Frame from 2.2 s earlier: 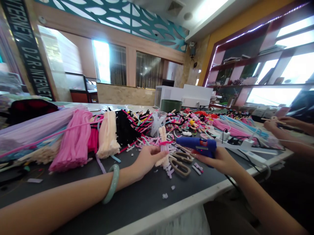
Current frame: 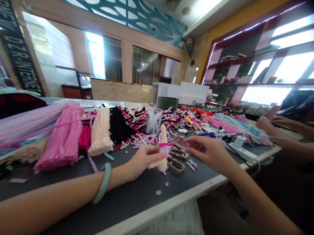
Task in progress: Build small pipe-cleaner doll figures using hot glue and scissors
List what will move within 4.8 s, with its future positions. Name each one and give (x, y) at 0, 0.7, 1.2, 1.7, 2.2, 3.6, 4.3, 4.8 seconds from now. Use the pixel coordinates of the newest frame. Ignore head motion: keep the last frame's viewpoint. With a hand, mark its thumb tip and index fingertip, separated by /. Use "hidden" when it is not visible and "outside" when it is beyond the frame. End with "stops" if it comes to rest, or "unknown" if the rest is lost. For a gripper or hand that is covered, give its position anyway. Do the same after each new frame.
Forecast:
cream pipe-cleaner doll with pink and lilac dress: (164, 149) (167, 156) (166, 155) (167, 154) (167, 155) stops
left hand: (167, 156)/(168, 158) (168, 162)/(168, 164) (169, 162)/(167, 166) (170, 162)/(170, 163) (169, 162)/(170, 163) (168, 161)/(167, 165) (167, 160)/(165, 165) (169, 162)/(166, 167)
right hand: (187, 148)/(186, 144) (178, 153)/(175, 154) (177, 156)/(173, 156) (176, 157)/(173, 155) (176, 158)/(174, 155) (177, 152)/(175, 152) (177, 154)/(175, 153) (176, 156)/(172, 154)

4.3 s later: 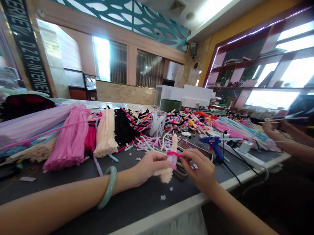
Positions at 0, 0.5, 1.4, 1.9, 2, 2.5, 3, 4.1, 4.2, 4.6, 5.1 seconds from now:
left hand: (173, 164)/(171, 169) (176, 167)/(172, 171) (175, 169)/(170, 173) (176, 169)/(170, 172) (176, 169)/(170, 172) (176, 170)/(170, 172) (174, 170)/(167, 172) (173, 170)/(164, 172) (173, 169)/(163, 172) (171, 167)/(165, 170) (166, 162)/(162, 163)
right hand: (183, 158)/(181, 157) (182, 160)/(178, 158) (183, 161)/(176, 160) (184, 162)/(175, 161) (184, 162)/(175, 160) (184, 164)/(175, 161) (183, 165)/(175, 162) (183, 165)/(175, 162) (183, 165)/(175, 162) (183, 164)/(174, 161) (180, 164)/(172, 157)

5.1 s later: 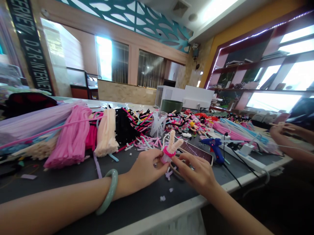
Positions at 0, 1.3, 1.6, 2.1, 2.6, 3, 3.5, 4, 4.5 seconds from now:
cream pipe-cleaner doll with pink and lilac dress: (167, 157) (166, 156) (167, 155) (172, 162) stops
left hand: (167, 163)/(162, 164) (166, 161)/(162, 163) (168, 162)/(162, 165) (174, 171)/(166, 171) (175, 173)/(165, 173) (174, 174)/(164, 174) (171, 174)/(166, 174) (167, 168)/(164, 168) (168, 170)/(163, 169)
right hand: (181, 165)/(172, 158) (179, 164)/(171, 157) (179, 165)/(171, 157) (181, 161)/(182, 152) (182, 163)/(183, 158) (182, 163)/(180, 160) (181, 163)/(177, 159) (182, 167)/(183, 170) (180, 167)/(179, 166)

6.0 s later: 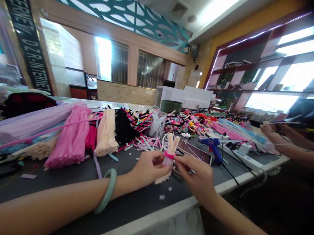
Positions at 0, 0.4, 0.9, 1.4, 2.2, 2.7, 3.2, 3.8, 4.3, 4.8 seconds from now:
left hand: (171, 167)/(163, 168) (172, 170)/(163, 169) (172, 170)/(168, 170) (169, 165)/(162, 169) (167, 162)/(159, 165) (168, 161)/(160, 165) (167, 167)/(161, 169) (168, 166)/(163, 169) stops

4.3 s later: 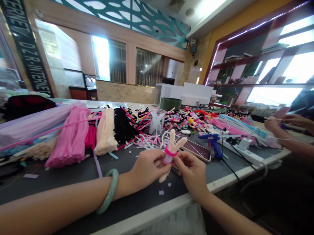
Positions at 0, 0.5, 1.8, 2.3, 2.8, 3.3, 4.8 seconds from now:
cream pipe-cleaner doll with pink and lilac dress: (169, 155) (169, 154) (174, 166) (175, 161) (173, 161) (173, 161) (171, 159)
left hand: (168, 163)/(162, 164) (168, 161)/(165, 159) (170, 160)/(171, 144) (162, 153)/(170, 147) (166, 154)/(171, 153) (164, 151)/(166, 153) (167, 155)/(168, 158)
right hand: (175, 156)/(175, 159) (174, 155)/(174, 152) (178, 167)/(182, 162) (180, 161)/(182, 155) (175, 163)/(179, 156) (178, 161)/(179, 154) (175, 163)/(171, 153)

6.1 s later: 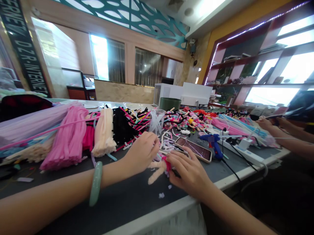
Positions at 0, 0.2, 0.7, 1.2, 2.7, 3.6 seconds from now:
cream pipe-cleaner doll with pink and lilac dress: (164, 164) (166, 163) (181, 152) (180, 157) (179, 158) (178, 160)
left hand: (160, 142)/(159, 147) (154, 138)/(154, 144) (153, 144)/(150, 146) (160, 138)/(156, 147) (160, 136)/(163, 137) (162, 136)/(163, 151)
right hand: (174, 168)/(165, 161) (175, 167)/(168, 160) (184, 153)/(184, 146) (184, 151)/(181, 149) (183, 150)/(178, 151) (183, 151)/(178, 150)

